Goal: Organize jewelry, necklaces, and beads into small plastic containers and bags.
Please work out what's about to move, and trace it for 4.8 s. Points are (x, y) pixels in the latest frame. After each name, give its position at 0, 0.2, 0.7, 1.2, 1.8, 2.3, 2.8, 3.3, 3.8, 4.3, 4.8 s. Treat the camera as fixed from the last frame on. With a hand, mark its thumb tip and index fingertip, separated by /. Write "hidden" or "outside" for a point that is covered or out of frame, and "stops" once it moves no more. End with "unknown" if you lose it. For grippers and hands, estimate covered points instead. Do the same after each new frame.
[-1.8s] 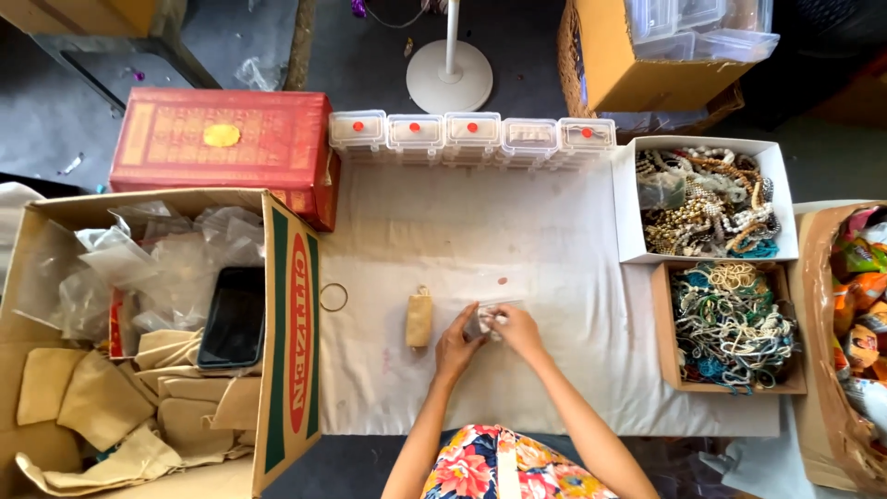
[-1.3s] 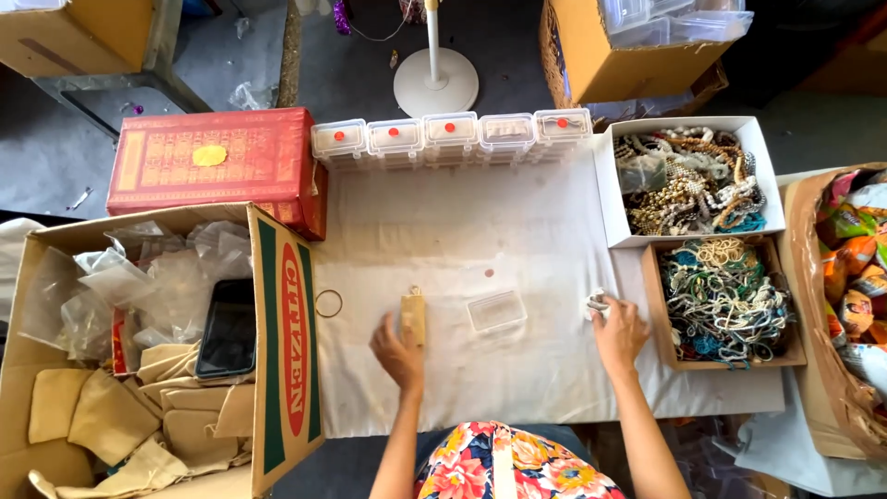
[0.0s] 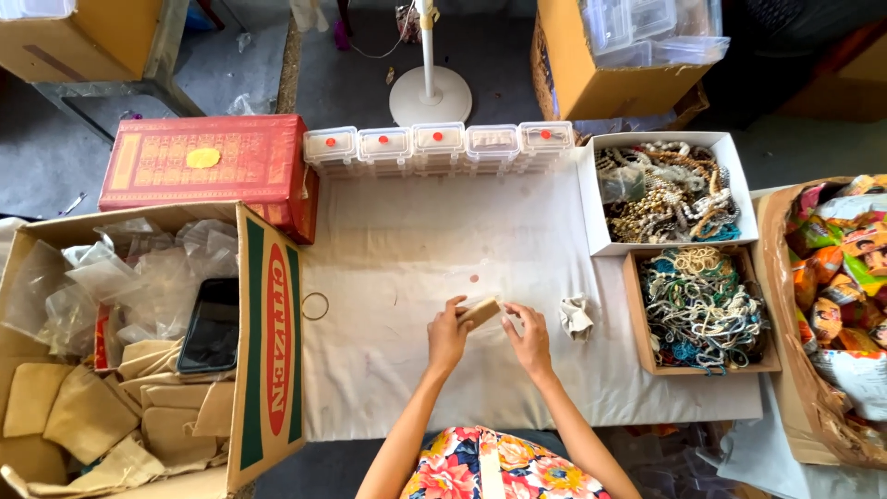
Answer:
left hand: (469, 323)/(461, 298) (472, 320)/(468, 298) (452, 315)/(441, 302) (456, 313)/(443, 301) (458, 314)/(447, 306) (452, 327)/(446, 312) (443, 325)/(443, 306) (458, 319)/(446, 304) (458, 321)/(447, 301) (470, 333)/(466, 304) (467, 333)/(468, 307)
right hand: (503, 320)/(506, 304) (505, 321)/(507, 306) (507, 312)/(509, 298) (499, 305)/(502, 296) (495, 306)/(501, 296) (499, 311)/(499, 295) (500, 316)/(501, 290) (508, 303)/(502, 290) (500, 313)/(500, 289) (558, 303)/(561, 294) (551, 315)/(561, 302)

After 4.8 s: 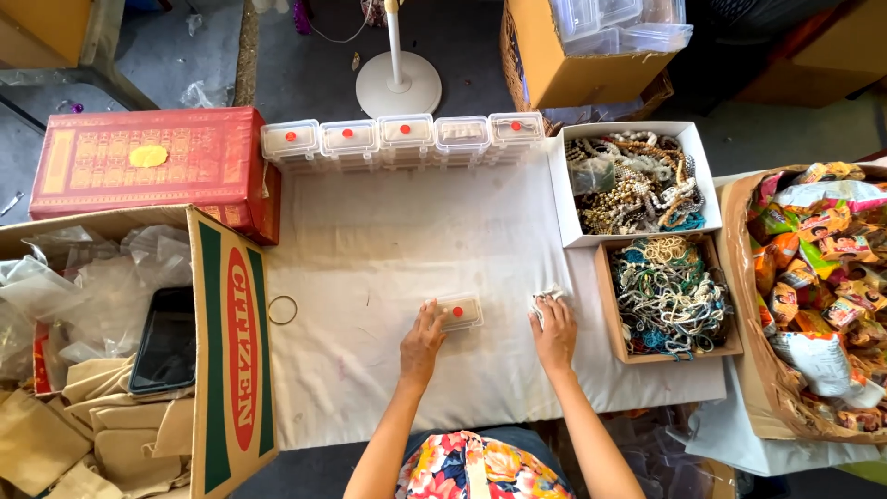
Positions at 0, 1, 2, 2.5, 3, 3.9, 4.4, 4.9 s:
clear plastic container with red dot: (459, 313) (448, 309) (448, 318) (458, 316) (445, 318) (464, 314) (460, 319) (445, 326)
crumpled white cloth: (546, 302) (473, 310) (440, 316) (456, 312) (452, 313) (450, 309) (450, 313) (434, 321)
left hand: (444, 335)/(444, 309) (448, 336)/(428, 295) (438, 341)/(424, 303) (451, 334)/(435, 295) (439, 340)/(422, 299) (453, 335)/(435, 298) (450, 333)/(434, 299) (438, 339)/(421, 301)
right hand: (530, 314)/(539, 300) (476, 323)/(459, 306) (440, 335)/(428, 317) (461, 331)/(444, 317) (456, 331)/(442, 317) (453, 329)/(437, 311) (449, 334)/(437, 319) (446, 340)/(434, 326)

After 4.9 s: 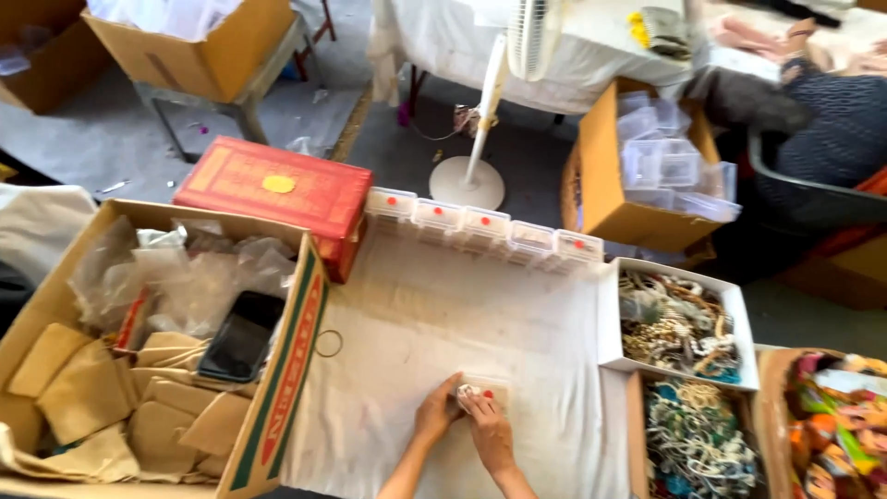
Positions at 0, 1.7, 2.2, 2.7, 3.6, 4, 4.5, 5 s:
clear plastic container with red dot: (484, 399) (392, 208) (396, 207) (397, 193) stops
crumpled white cloth: (467, 395) hidden hidden (539, 443) (459, 418) (450, 422) (444, 425) (445, 428)
left hand: (470, 413)/(461, 371) (393, 228)/(397, 194) (387, 219)/(399, 187) (444, 338)/(430, 310) (460, 402)/(461, 398) (454, 404)/(455, 403) stops

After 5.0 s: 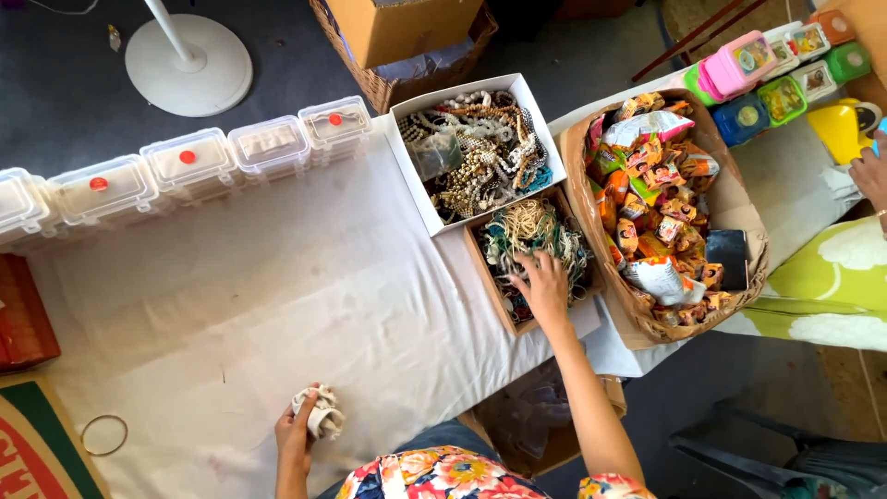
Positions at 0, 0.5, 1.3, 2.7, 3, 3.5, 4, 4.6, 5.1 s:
teal bead necklace: (498, 234) (498, 234) (498, 234) (498, 234) (498, 234) (498, 234) (515, 216) (473, 242) (311, 337)
cream bead necklace: (527, 222) (527, 222) (543, 244) (528, 234) (566, 237) (537, 234) stops
right hand: (512, 276)/(519, 256) (540, 287)/(535, 272) (594, 237)/(592, 228) (534, 248)/(535, 247) (654, 204)/(654, 205) (515, 239)/(516, 236) (534, 208)/(535, 208) (528, 238)/(507, 251) (359, 307)/(357, 271)

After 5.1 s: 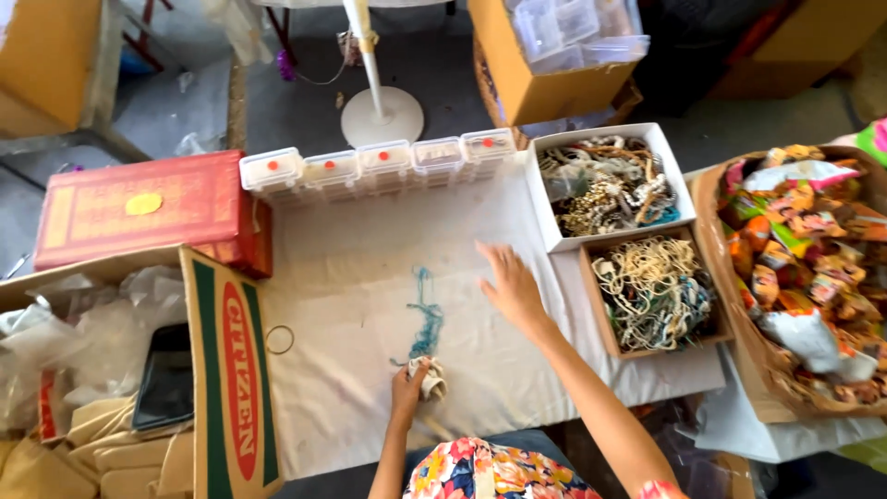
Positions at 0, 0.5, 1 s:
crumpled white cloth: (428, 377) (481, 345) (566, 276)
left hand: (425, 359)/(429, 362) (445, 354)/(455, 351) (416, 360)/(408, 342)
right hand: (475, 278)/(480, 245) (483, 356)/(470, 334) (536, 306)/(552, 275)

